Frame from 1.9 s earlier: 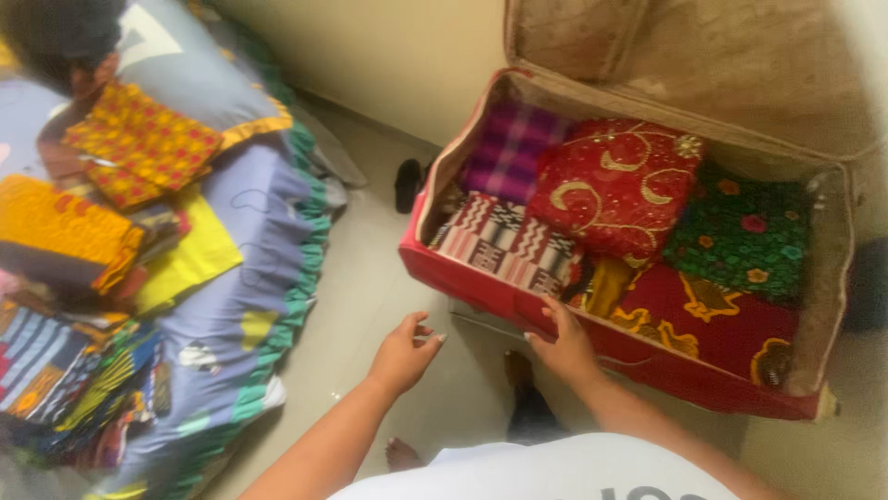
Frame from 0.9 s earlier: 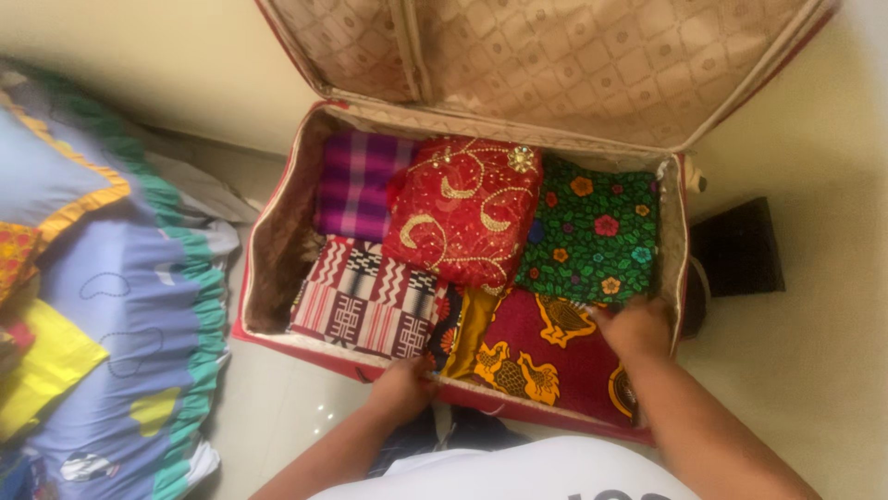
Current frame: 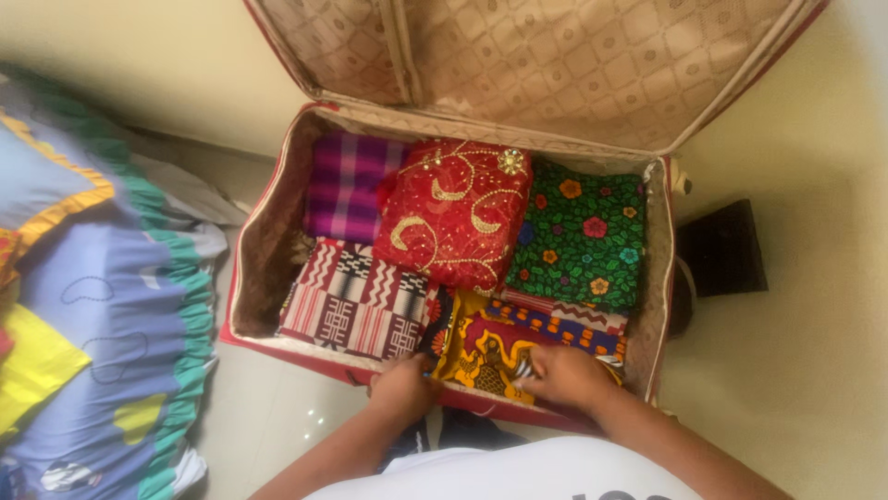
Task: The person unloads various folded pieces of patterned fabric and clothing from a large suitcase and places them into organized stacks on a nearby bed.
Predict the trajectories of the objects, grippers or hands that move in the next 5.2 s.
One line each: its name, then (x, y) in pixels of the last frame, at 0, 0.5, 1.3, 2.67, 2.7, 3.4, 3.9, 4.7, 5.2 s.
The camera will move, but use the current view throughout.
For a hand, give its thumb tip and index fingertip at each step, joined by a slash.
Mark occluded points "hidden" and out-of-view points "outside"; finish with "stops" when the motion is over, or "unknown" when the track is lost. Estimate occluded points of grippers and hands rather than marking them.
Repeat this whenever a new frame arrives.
maroon fabric with yellow motifs: (516, 364) (532, 361) (234, 413) outside outside outside stops
left hand: (434, 385)/(430, 366) (442, 401)/(436, 376) (252, 413)/(285, 380) (46, 375)/(67, 373) (32, 369)/(54, 366) (133, 379)/(124, 376) (160, 407)/(166, 396) (409, 434)/(409, 417) (516, 379)/(513, 354)
right hand: (520, 390)/(547, 374) (545, 364)/(558, 333) (324, 352)/(327, 347) (43, 324)/(71, 318) (32, 317)/(62, 310) (175, 278)/(206, 248) (258, 355)/(287, 328) (475, 451)/(496, 420) (576, 466)/(600, 447)

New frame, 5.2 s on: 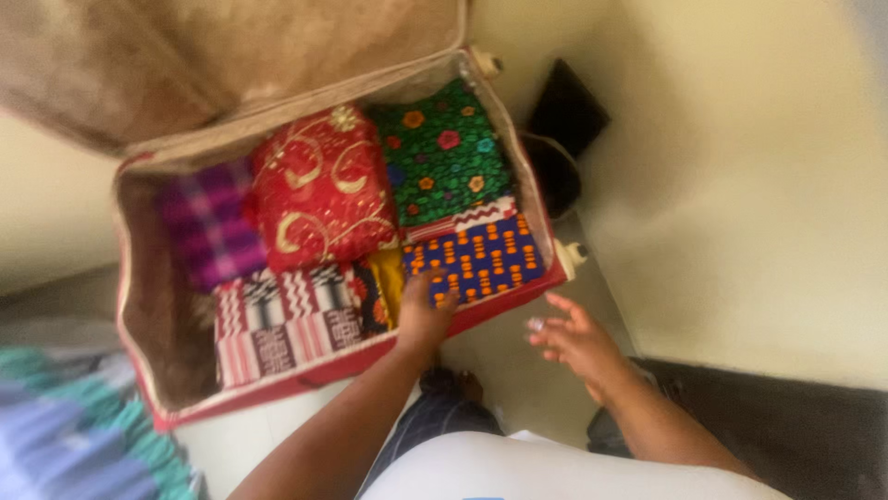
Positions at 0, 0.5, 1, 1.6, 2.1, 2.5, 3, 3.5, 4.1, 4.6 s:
blue fabric with orange pattern: (475, 264) (475, 264) (465, 263) (463, 266) (452, 247) (457, 274) (486, 279) (461, 388) outside outside
left hand: (454, 294)/(438, 275) (417, 270)/(407, 281) (424, 277)/(413, 283) (437, 254)/(418, 259) (449, 296)/(450, 277) (436, 317)/(460, 284) (385, 236)/(377, 215) (451, 424)/(435, 394) outside outside
right hand: (539, 324)/(553, 299) (571, 330)/(577, 314) (534, 350)/(532, 332) (516, 334)/(515, 316) (501, 304)/(505, 228) (496, 320)/(483, 289) (510, 305)/(502, 290) (491, 379)/(472, 339) outside outside

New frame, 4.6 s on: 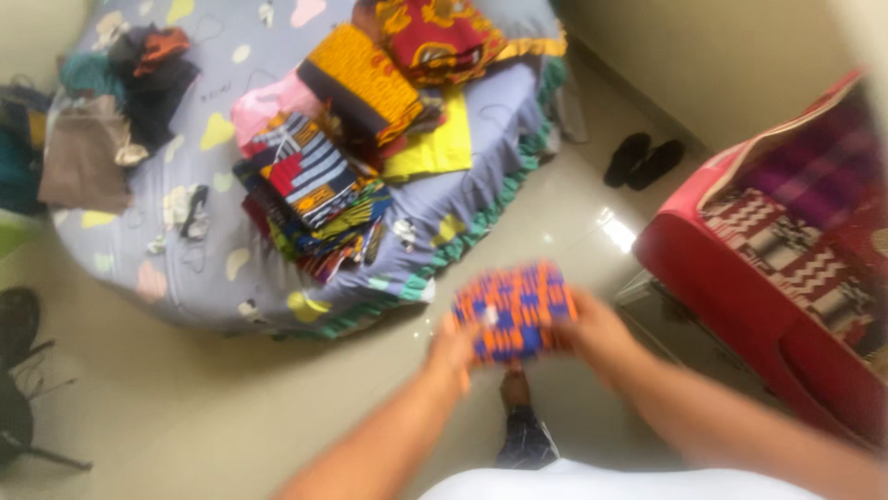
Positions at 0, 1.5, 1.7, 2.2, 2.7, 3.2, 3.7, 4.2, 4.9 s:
blue fabric with orange pattern: outside outside outside (847, 441) (827, 439) outside outside outside (882, 369)
blue fabric with orange pattern: hidden hidden hidden hidden hidden hidden hidden outside (844, 441)
left hand: (490, 319)/(476, 311) outside/(868, 482) outside/(877, 485) (838, 496)/(853, 435) (837, 494)/(855, 444) (860, 464)/(851, 405) (842, 481)/(837, 470) outside outside/(876, 344)
right hand: (544, 322)/(541, 294) outside (855, 486)/(863, 467) (859, 497)/outside (859, 479)/(875, 454) outside outside outside (861, 461)/outside

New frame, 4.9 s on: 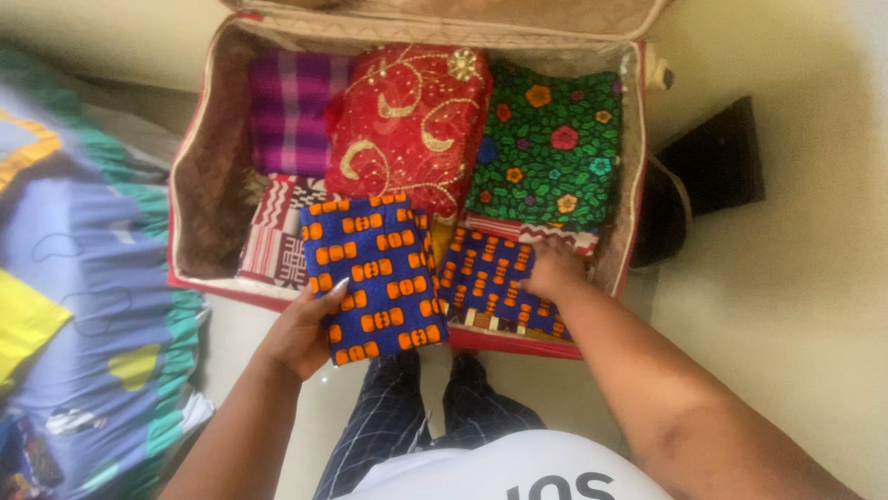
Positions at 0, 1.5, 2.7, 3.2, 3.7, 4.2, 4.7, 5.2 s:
blue fabric with orange pattern: (375, 278) (452, 282) outside outside outside outside outside outside
blue fabric with orange pattern: (502, 282) (512, 263) outside (57, 481) (6, 339) outside hidden hidden
left hand: (343, 283)/(354, 265) (435, 310)/(418, 282) outside outside (13, 385)/(37, 376) outside (89, 369)/(122, 367) (50, 377)/(84, 371)
right hand: (520, 287)/(537, 243) (494, 296)/(474, 277) outside outside (20, 371)/(42, 353) outside (8, 257)/(22, 245) (18, 324)/(41, 304)

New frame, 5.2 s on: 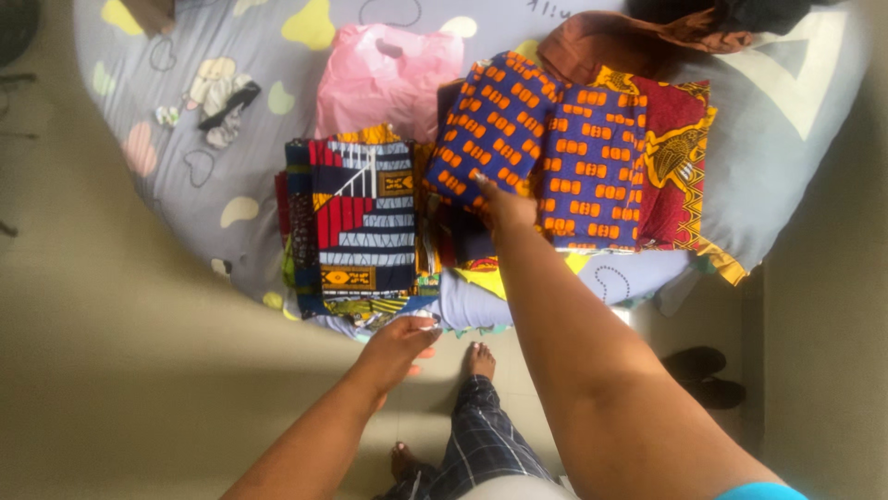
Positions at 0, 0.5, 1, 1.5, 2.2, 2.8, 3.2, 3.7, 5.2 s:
blue fabric with orange pattern: (493, 132) (569, 151) (474, 288) (473, 294) hidden hidden hidden hidden hidden
blue fabric with orange pattern: (592, 167) (592, 167) (592, 167) (576, 188) (595, 192) (656, 221) stops
left hand: (435, 333)/(433, 328) (441, 348)/(439, 340) (438, 287)/(447, 268) (448, 303)/(449, 280) (487, 270)/(463, 251) (475, 464)/(483, 416) outside outside outside
right hand: (481, 174)/(501, 182) (585, 183)/(578, 151) (544, 288)/(528, 270) (571, 213)/(581, 207) (594, 238)/(615, 233) (515, 455)/(576, 412) outside outside outside

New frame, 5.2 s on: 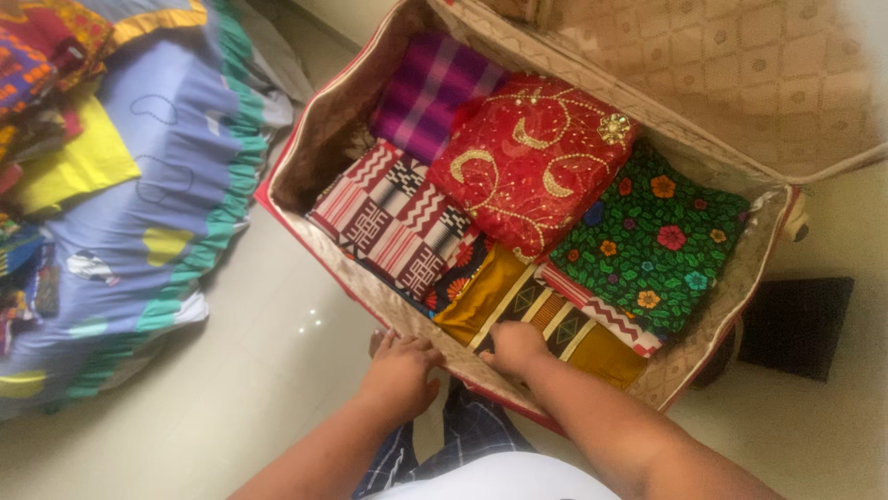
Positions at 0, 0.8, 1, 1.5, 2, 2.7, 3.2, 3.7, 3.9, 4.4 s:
mustard fabric with brown and cream stripes: (544, 319) (538, 312) (534, 321) (551, 327) (573, 362) (525, 364) (395, 339) (213, 367) (124, 386) outside
left hand: (433, 388)/(439, 367) (431, 379)/(438, 350) (435, 372)/(438, 354) (556, 323)/(523, 316) (528, 317)/(537, 307) (552, 283)/(578, 269) (378, 353)/(404, 316) (217, 390)/(261, 360) (136, 402)/(190, 371) (32, 383)/(65, 363)
right hand: (483, 357)/(499, 343) (471, 343)/(487, 337) (490, 335)/(507, 341) (527, 351)/(545, 345) (585, 276)/(570, 286) (540, 243)/(491, 255) (489, 268)/(451, 282) (366, 291)/(347, 308) (293, 296)/(285, 316) (67, 359)/(102, 332)

